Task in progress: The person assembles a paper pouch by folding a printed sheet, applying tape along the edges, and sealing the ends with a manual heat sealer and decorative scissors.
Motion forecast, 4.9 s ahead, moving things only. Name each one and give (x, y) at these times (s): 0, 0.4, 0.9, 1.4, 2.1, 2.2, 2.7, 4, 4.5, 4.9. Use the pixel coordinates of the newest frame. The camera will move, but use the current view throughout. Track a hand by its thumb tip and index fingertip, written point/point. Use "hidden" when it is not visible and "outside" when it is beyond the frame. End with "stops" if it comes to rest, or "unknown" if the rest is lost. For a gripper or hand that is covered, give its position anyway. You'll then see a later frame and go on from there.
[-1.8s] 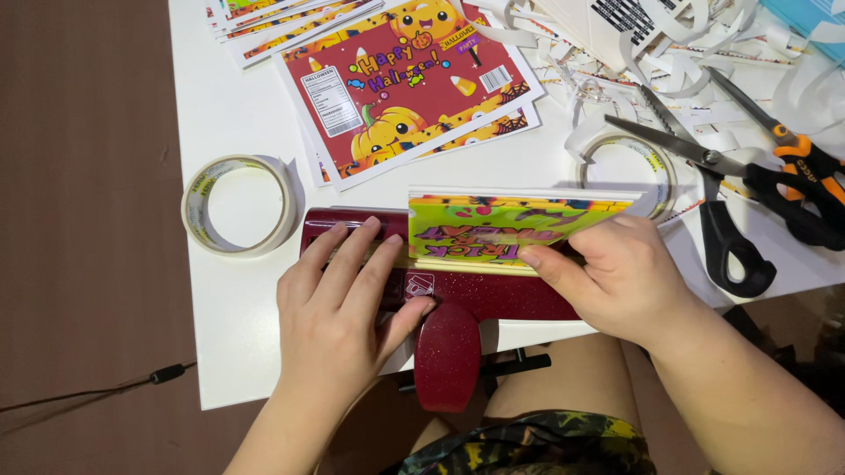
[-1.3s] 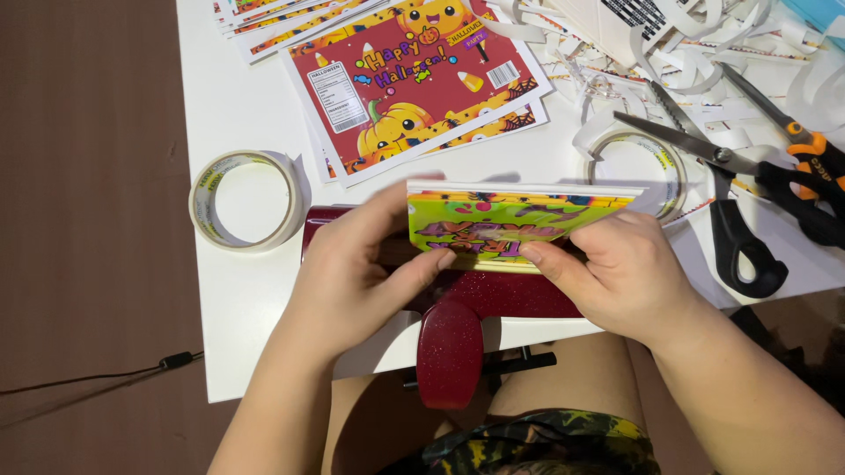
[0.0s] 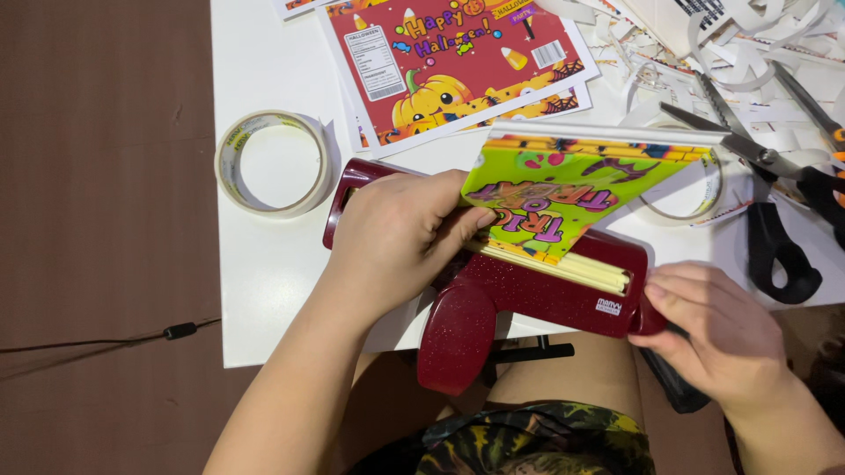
green Trick or Treat paper pouch: (568, 191) (570, 183) (567, 219) (560, 245) (563, 266) (558, 273) (570, 225) (569, 204) (561, 208) (570, 179)
maroon paper crimper: (488, 257) (489, 294) (474, 320) (470, 329) (476, 333) (474, 333) (481, 325) (492, 312) (490, 309) (505, 277)
left hand: (484, 211)/(464, 212) (451, 189)/(439, 149) (400, 170)/(400, 175) (396, 172)/(396, 178) (408, 173)/(406, 187) (408, 173)/(404, 190) (401, 164)/(400, 175) (391, 153)/(391, 169) (449, 180)/(437, 169) (498, 197)/(474, 170)
right hand: (637, 336)/(653, 294) (616, 385)/(637, 332) (584, 446)/(610, 395) (608, 430)/(575, 400) (567, 446)/(586, 398) (565, 440)/(589, 413) (577, 450)/(605, 403) (586, 402)/(611, 371) (596, 392)/(581, 358) (623, 355)/(636, 335)

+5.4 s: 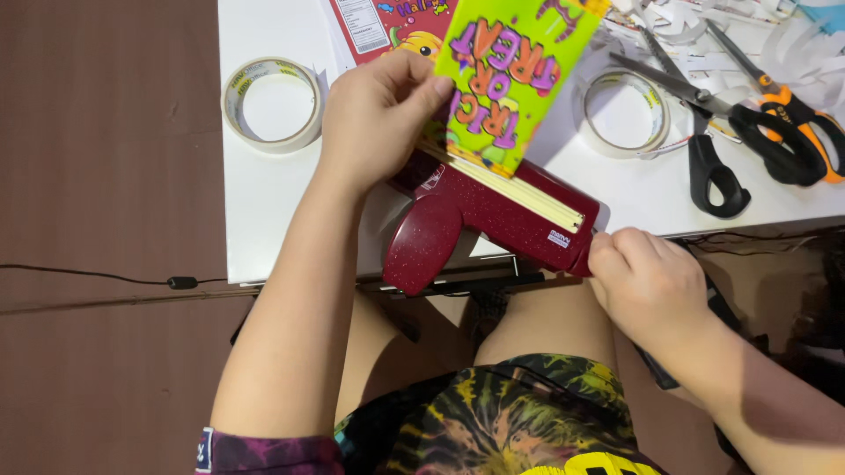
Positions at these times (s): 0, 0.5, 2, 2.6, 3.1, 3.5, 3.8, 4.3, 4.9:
green Trick or Treat paper pouch: (508, 73) (490, 78) (495, 293) (453, 323) (427, 316) (392, 298) (394, 317) (403, 325) (408, 324)
maroon paper crimper: (478, 191) (474, 184) (457, 164) stops
black-handled pinking shears: (704, 99) (704, 99) (701, 100) (758, 71) (696, 203) (614, 326) (545, 388) stops
left hand: (444, 84)/(436, 97) (435, 141)/(432, 123) (515, 326)/(510, 266) (516, 368)/(503, 308) (503, 346)/(498, 290) (471, 327)/(440, 275) (478, 331)/(479, 275) (485, 342)/(507, 300) (493, 343)/(514, 303)
right hand: (608, 250)/(604, 248) (579, 243)/(609, 198) (745, 169)/(764, 129) (748, 159)/(807, 118) outside/(656, 274) (673, 464)/(563, 369) outside/(522, 421) outside/(527, 408) outside/(534, 413)

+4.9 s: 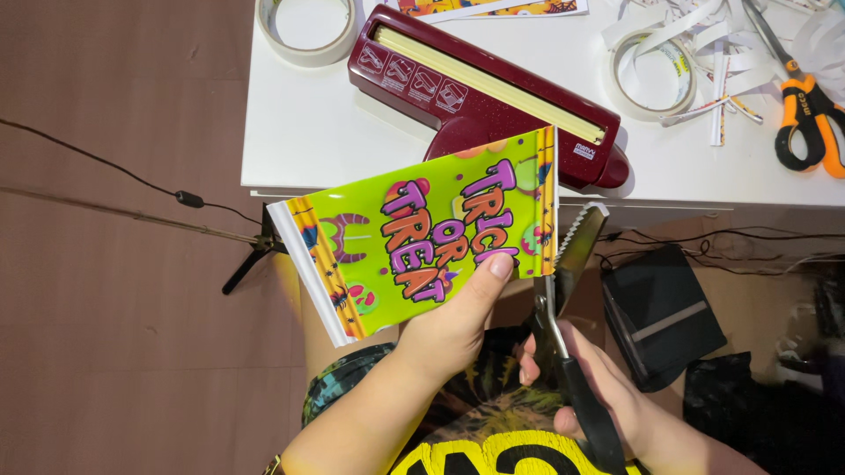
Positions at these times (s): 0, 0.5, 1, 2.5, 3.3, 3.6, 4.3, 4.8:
green Trick or Treat paper pouch: (422, 232) (422, 232) (422, 236) (485, 264) (483, 271) (485, 271) (490, 265) (611, 80)
black-handled pinking shears: (547, 311) (543, 309) (542, 303) (587, 309) (592, 313) (591, 318) (590, 309) (700, 141)
left hand: (504, 254)/(527, 226) (500, 255)/(509, 215) (500, 255)/(517, 220) (543, 292)/(552, 249) (550, 296)/(555, 321) (552, 291)/(575, 295) (557, 284)/(564, 325) (671, 125)/(658, 189)
right hand: (564, 421)/(528, 352) (544, 410)/(526, 360) (530, 400)/(531, 362) (575, 401)/(531, 324) (580, 399)/(532, 326) (575, 405)/(547, 352) (565, 387)/(550, 332) (670, 229)/(633, 224)

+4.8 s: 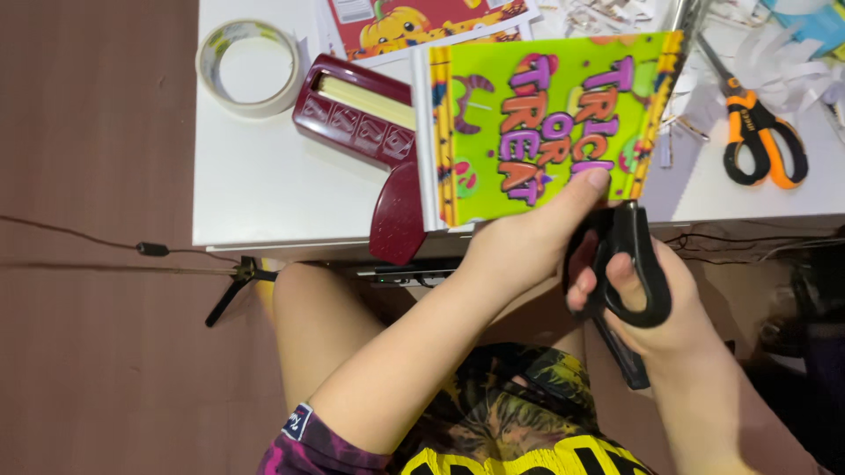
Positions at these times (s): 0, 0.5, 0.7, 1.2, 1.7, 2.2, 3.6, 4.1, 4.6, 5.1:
green Trick or Treat paper pouch: (544, 129) (487, 131) (466, 147) (442, 304) (430, 319) (429, 286) (356, 277) (361, 294) (363, 302) (375, 293)
black-handled pinking shears: (639, 178) (600, 180) (606, 183) (657, 226) (544, 274) (562, 258) (499, 337) (496, 347) (497, 350) (512, 338)
left hand: (602, 174)/(599, 231) (457, 208)/(455, 163) (418, 210)/(415, 177) (400, 272)/(430, 273) (382, 228)/(425, 214) (480, 371)/(493, 312) (431, 321)/(468, 278) (449, 334)/(502, 308) (441, 341)/(493, 316) (448, 326)/(496, 339)
right hand: (616, 268)/(586, 256) (693, 269)/(550, 249) (654, 291)/(562, 260) (654, 379)/(576, 290) (553, 395)/(536, 321) (534, 377)/(521, 286) (530, 470)/(490, 363) outside/(471, 355) outside/(477, 380) (504, 433)/(493, 366)

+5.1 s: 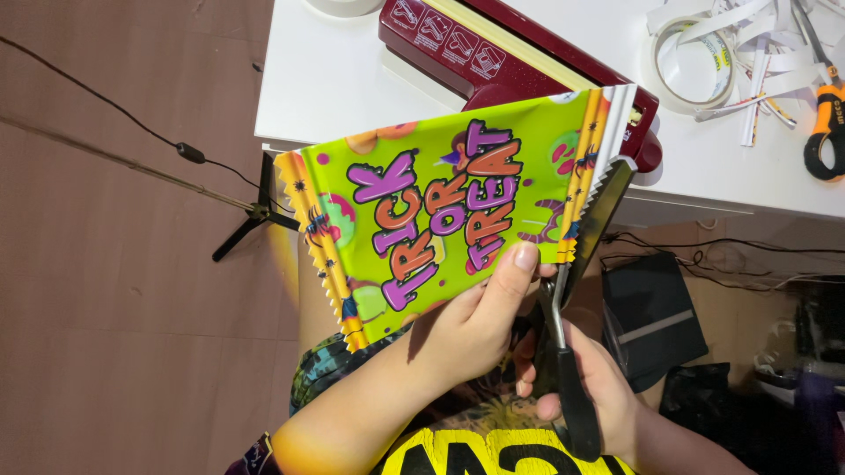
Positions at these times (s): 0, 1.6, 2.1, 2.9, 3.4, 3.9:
green Trick or Treat paper pouch: (446, 211) (501, 245) (493, 253) (502, 248) (596, 91) (548, 175)
black-handled pinking shears: (553, 297) (597, 300) (593, 297) (596, 295) (683, 171) (765, 70)
left hand: (526, 249)/(560, 279) (557, 285)/(595, 264) (553, 293)/(584, 243) (565, 286)/(591, 245) (653, 155)/(640, 207) (562, 255)/(579, 234)
right hand: (535, 385)/(525, 324) (642, 340)/(586, 345) (579, 386)/(517, 307) (564, 382)/(533, 291) (638, 258)/(631, 255) (740, 150)/(790, 177)

